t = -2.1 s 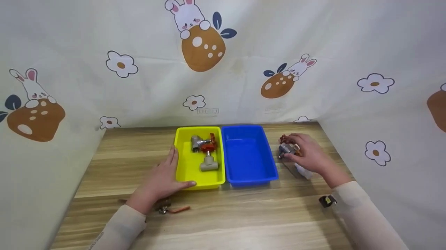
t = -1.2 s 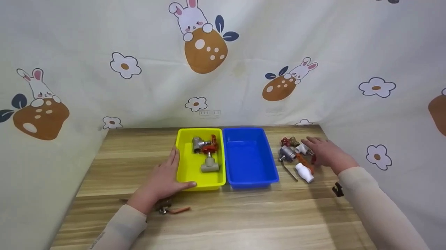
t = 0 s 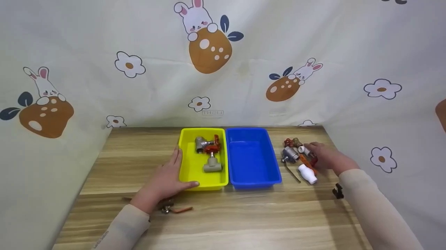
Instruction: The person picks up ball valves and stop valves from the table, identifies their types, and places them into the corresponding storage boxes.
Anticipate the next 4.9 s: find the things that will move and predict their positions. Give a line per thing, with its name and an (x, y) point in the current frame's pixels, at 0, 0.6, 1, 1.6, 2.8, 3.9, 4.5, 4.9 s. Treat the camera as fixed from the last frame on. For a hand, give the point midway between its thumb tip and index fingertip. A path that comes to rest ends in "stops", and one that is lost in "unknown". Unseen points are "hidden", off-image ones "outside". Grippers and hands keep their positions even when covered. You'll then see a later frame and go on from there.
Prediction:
white stop valve with red handwheel: (307, 153) (309, 153) (310, 153) (312, 153) (293, 144) (256, 145) (238, 145) (227, 147)
right hand: (307, 157) (306, 158) (306, 158) (307, 157) (286, 146) (248, 148) (229, 148) (219, 149)

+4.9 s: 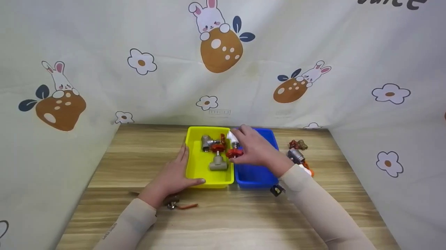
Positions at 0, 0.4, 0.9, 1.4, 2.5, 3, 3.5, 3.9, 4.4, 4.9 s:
white stop valve with red handwheel: (234, 146) (225, 147) (213, 149) (206, 148) (199, 150) (199, 150) (196, 154) (195, 155) (195, 158) (194, 159)
right hand: (226, 148) (217, 151) (205, 153) (199, 153) (194, 155) (194, 155) (193, 157) (192, 159) (194, 164) (194, 168)

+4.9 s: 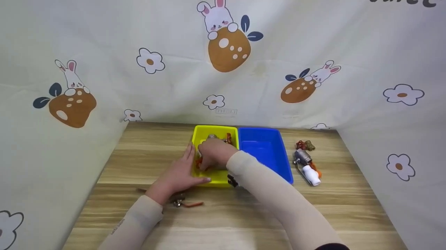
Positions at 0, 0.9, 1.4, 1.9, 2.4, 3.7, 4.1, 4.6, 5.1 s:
right hand: (200, 167) (198, 167) (195, 158) (229, 136) (272, 125) (298, 149) (296, 151) (298, 149) (294, 143)

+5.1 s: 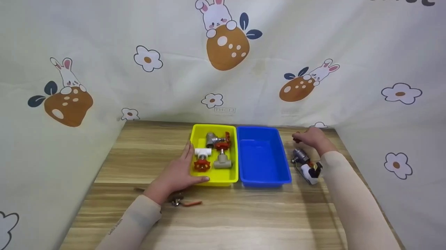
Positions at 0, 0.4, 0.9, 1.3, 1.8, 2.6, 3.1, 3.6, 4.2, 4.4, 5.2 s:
small brass stop valve with red handwheel: (299, 138) (295, 138) (290, 139) (281, 141) (268, 146) (242, 155) (227, 162) (220, 167) (220, 172) stops
right hand: (293, 142) (288, 140) (282, 140) (275, 143) (260, 148) (234, 157) (219, 163) (210, 169) (209, 175) stops

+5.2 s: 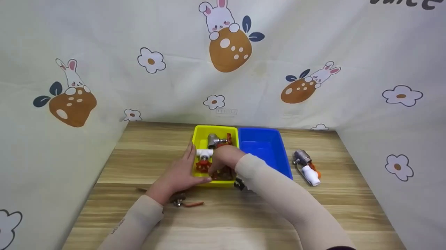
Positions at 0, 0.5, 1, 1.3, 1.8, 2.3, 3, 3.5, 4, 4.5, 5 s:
right hand: (210, 178) (209, 178) (209, 180) (208, 180) (210, 177) (211, 170) (236, 153) (264, 140) (284, 139) (293, 154) (293, 158)

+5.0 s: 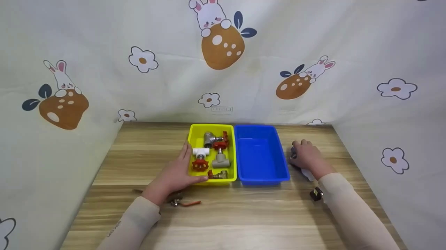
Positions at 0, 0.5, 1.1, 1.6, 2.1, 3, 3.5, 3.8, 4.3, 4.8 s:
steel ball valve with long lever: (295, 153) (294, 152) (294, 150) (298, 143) (299, 139) (296, 136) (294, 134) (292, 133) (286, 131) (279, 129)
right hand: (290, 154) (289, 155) (289, 151) (292, 142) (293, 140) (290, 137) (288, 136) (285, 136) (279, 133) (272, 131)

